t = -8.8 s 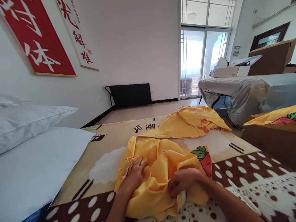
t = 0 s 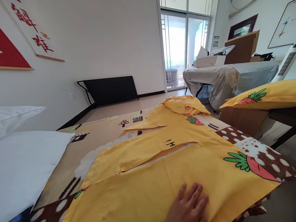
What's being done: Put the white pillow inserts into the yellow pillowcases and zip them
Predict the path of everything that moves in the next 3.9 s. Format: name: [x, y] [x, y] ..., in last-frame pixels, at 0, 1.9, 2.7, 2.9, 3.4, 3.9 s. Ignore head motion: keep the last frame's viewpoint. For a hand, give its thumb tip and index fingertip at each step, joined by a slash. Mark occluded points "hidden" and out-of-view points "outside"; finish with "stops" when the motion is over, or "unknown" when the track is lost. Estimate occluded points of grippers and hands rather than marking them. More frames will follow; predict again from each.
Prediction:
yellow carrot-print pillowcase: [160, 170] [161, 172] [161, 173] [163, 171] [159, 164] [161, 160]
left hand: [205, 220]/[205, 195] [153, 195]/[158, 174] [90, 220]/[98, 199] [147, 165]/[148, 150] [103, 184]/[104, 173] [148, 148]/[146, 143]
right hand: [138, 221]/[128, 217] [189, 174]/[182, 158] [207, 156]/[203, 148] [177, 151]/[170, 142] [198, 149]/[191, 143] [157, 145]/[153, 142]

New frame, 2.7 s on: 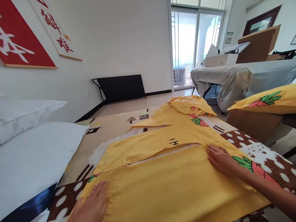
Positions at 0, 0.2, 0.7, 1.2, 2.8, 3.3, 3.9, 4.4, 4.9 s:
yellow carrot-print pillowcase: [162, 168] [164, 166] [161, 159] [163, 156] [164, 154] [163, 157] [160, 156] [163, 158] [163, 158]
left hand: [100, 200]/[106, 183] [150, 159]/[151, 145] [110, 171]/[112, 162] [152, 144]/[150, 138] [141, 138]/[143, 134] [131, 146]/[130, 140] [151, 139]/[154, 135] [151, 138]/[147, 136] [117, 153]/[116, 149]
right hand: [209, 156]/[205, 148] [179, 149]/[172, 139] [200, 149]/[194, 143] [161, 141]/[157, 138] [176, 124]/[174, 123] [185, 129]/[183, 126] [163, 135]/[160, 132] [165, 135]/[165, 132] [197, 129]/[197, 124]

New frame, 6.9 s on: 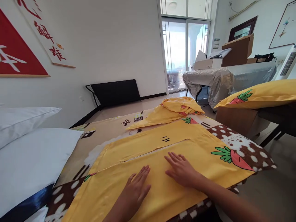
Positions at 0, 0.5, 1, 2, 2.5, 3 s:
yellow carrot-print pillowcase: [157, 163] [155, 162] [156, 159] [153, 159] [157, 154] [161, 154]
right hand: [169, 170]/[167, 156] [215, 167]/[212, 154] [187, 150]/[183, 140] [171, 133]/[171, 130] [156, 163]/[153, 154] [155, 168]/[154, 157]

